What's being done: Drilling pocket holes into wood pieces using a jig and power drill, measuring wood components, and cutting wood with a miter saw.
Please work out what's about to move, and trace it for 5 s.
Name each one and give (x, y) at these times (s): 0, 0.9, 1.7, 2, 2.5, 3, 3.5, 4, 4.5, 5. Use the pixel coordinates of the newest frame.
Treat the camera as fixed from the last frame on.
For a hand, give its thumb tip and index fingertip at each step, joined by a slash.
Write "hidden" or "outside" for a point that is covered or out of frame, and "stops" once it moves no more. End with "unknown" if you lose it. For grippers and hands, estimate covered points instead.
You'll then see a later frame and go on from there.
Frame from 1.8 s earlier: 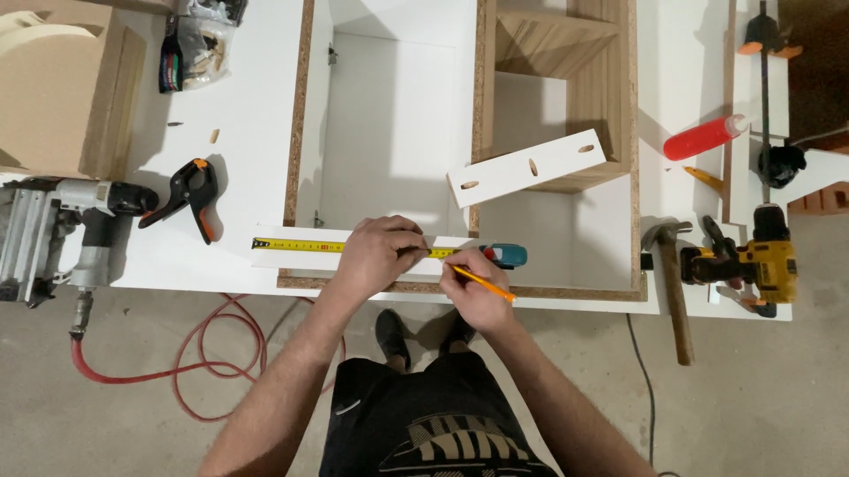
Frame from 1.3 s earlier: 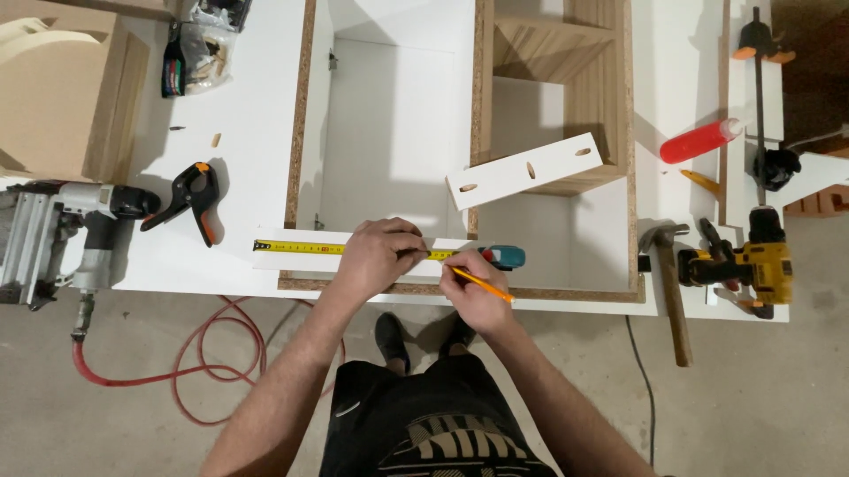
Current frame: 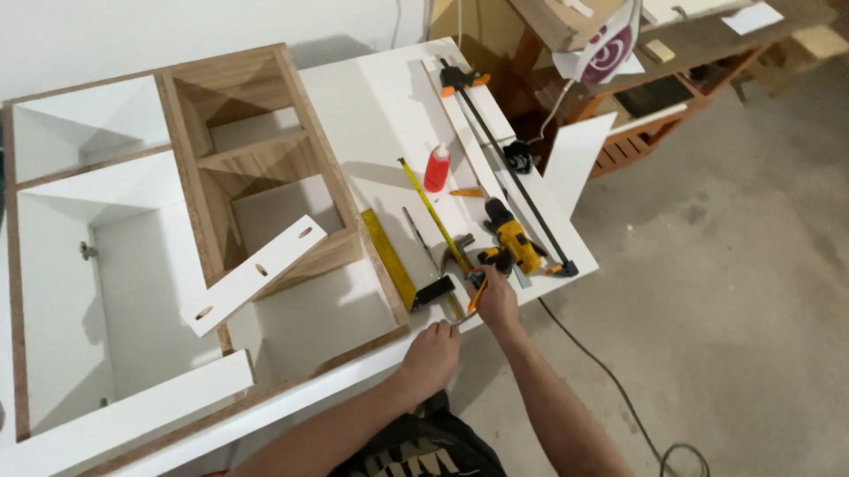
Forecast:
teal tape measure with yellow blade: (476, 278) (467, 268) (451, 275) stops
orange pencil: (476, 297) (467, 291) (324, 373) (263, 382) (267, 376) (262, 378) (227, 373) (214, 367) stops
yellow try square with black handle: (395, 268) (420, 239) (129, 375) (134, 369) (157, 360) stops
left hand: (448, 346)/(450, 328) (450, 311)/(430, 291) (121, 476)/(107, 455) (129, 462)/(128, 448) (157, 456)/(166, 427) (145, 462)/(170, 414) (159, 454)/(174, 416) (165, 448)/(177, 408) stops
right hand: (466, 283)/(480, 268) (462, 274)/(465, 258) (305, 369)/(303, 343) (241, 393)/(239, 357) (247, 387)/(243, 361) (242, 389)/(238, 364) (190, 383)/(178, 380) (180, 395)/(182, 385) stops

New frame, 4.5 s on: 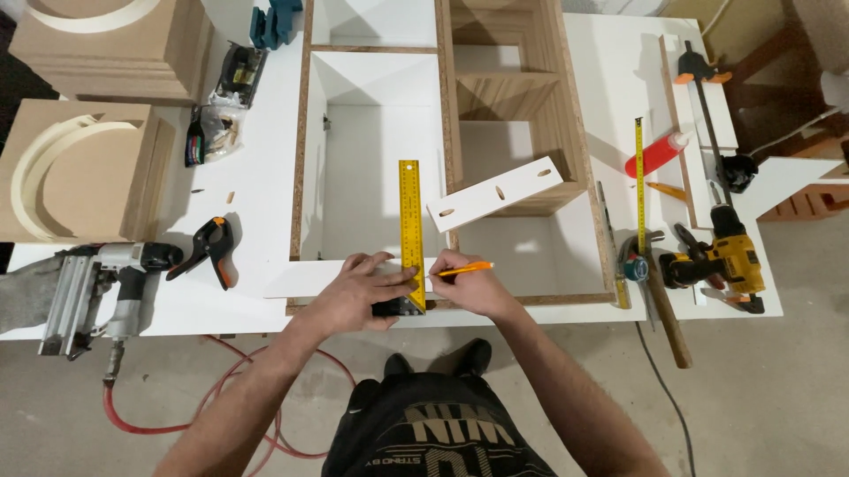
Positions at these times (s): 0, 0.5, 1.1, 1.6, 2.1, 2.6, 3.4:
orange pencil: (463, 269) (463, 268) (456, 258) (460, 279) (495, 258) (580, 401) (571, 245)
yellow try square with black handle: (411, 242) (412, 242) (412, 243) (413, 242) (405, 252) (576, 276) (562, 193)
left hand: (397, 318)/(415, 289) (398, 319)/(416, 289) (396, 320)/(417, 287) (397, 320)/(415, 289) (395, 323)/(396, 296) (529, 372)/(535, 348) (375, 294)/(384, 254)
right hand: (432, 282)/(432, 274) (432, 282)/(433, 274) (428, 266)/(430, 261) (433, 294)/(433, 287) (456, 259)/(451, 256) (530, 379)/(528, 327) (584, 232)/(579, 232)

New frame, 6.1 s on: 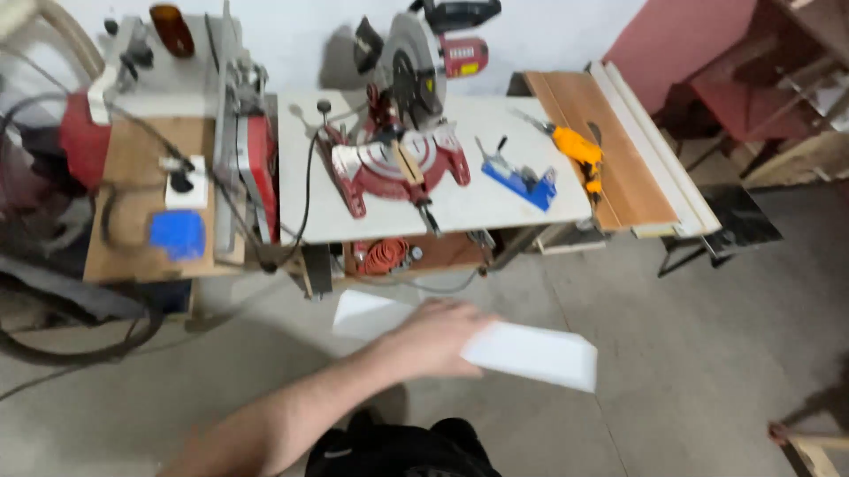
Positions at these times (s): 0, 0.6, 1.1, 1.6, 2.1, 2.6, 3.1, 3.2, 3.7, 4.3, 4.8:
plain white board strip: (464, 341) (385, 179) (379, 159) (370, 162) (371, 171) stops
red and silver miter saw: (414, 86) (414, 86) (420, 79) (428, 117) (431, 133) (429, 134) (426, 133) (427, 132) (428, 133) (428, 132) (426, 126)
left hand: (475, 372)/(493, 333) (400, 190)/(392, 173) (395, 170)/(388, 158) (394, 171)/(385, 158) (394, 178)/(387, 163) (392, 179)/(386, 164) stops
right hand: (523, 443)/(518, 442) (475, 66)/(473, 37) (464, 43)/(459, 30) (472, 121)/(477, 106) (471, 147)/(472, 127) (470, 154)/(475, 138) (468, 151)/(472, 136) (469, 151)/(472, 137) (470, 151)/(472, 138) (471, 155)/(473, 139) (471, 141)/(473, 125)

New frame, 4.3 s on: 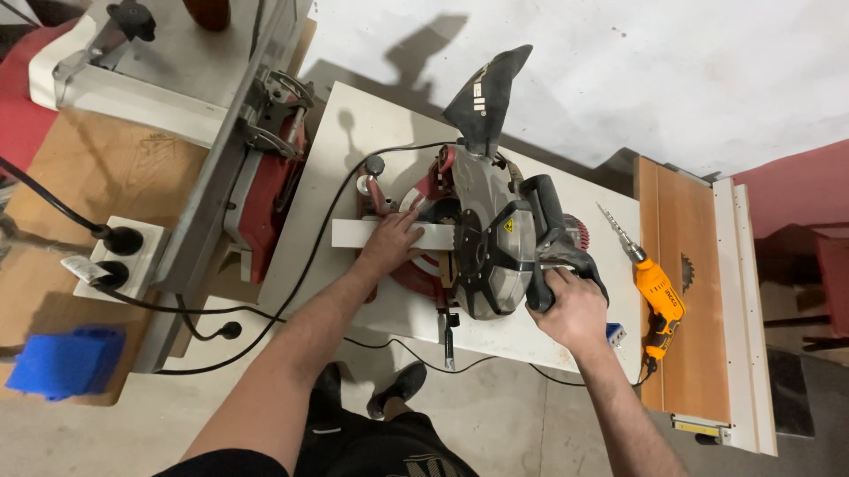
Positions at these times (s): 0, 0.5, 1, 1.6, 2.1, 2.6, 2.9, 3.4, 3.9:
plain white board strip: (397, 235) (397, 236) (395, 234) (394, 235) (394, 233) (393, 232) (391, 231) (388, 236) (379, 352)
red and silver miter saw: (491, 236) (492, 234) (488, 234) (489, 234) (488, 235) (487, 233) (483, 234) (506, 218) (546, 210)
left hand: (422, 249)/(423, 229) (419, 249)/(422, 229) (419, 250)/(421, 229) (418, 249)/(421, 229) (419, 249)/(421, 228) (418, 247)/(421, 227) (418, 246)/(421, 225) (416, 257)/(418, 237) (394, 342)/(390, 317)
right hand: (532, 302)/(544, 284) (540, 292)/(553, 271) (537, 301)/(545, 289) (537, 300)/(541, 289) (531, 302)/(538, 289) (527, 305)/(534, 292) (519, 306)/(525, 293) (578, 236)/(593, 211) (640, 236)/(663, 218)

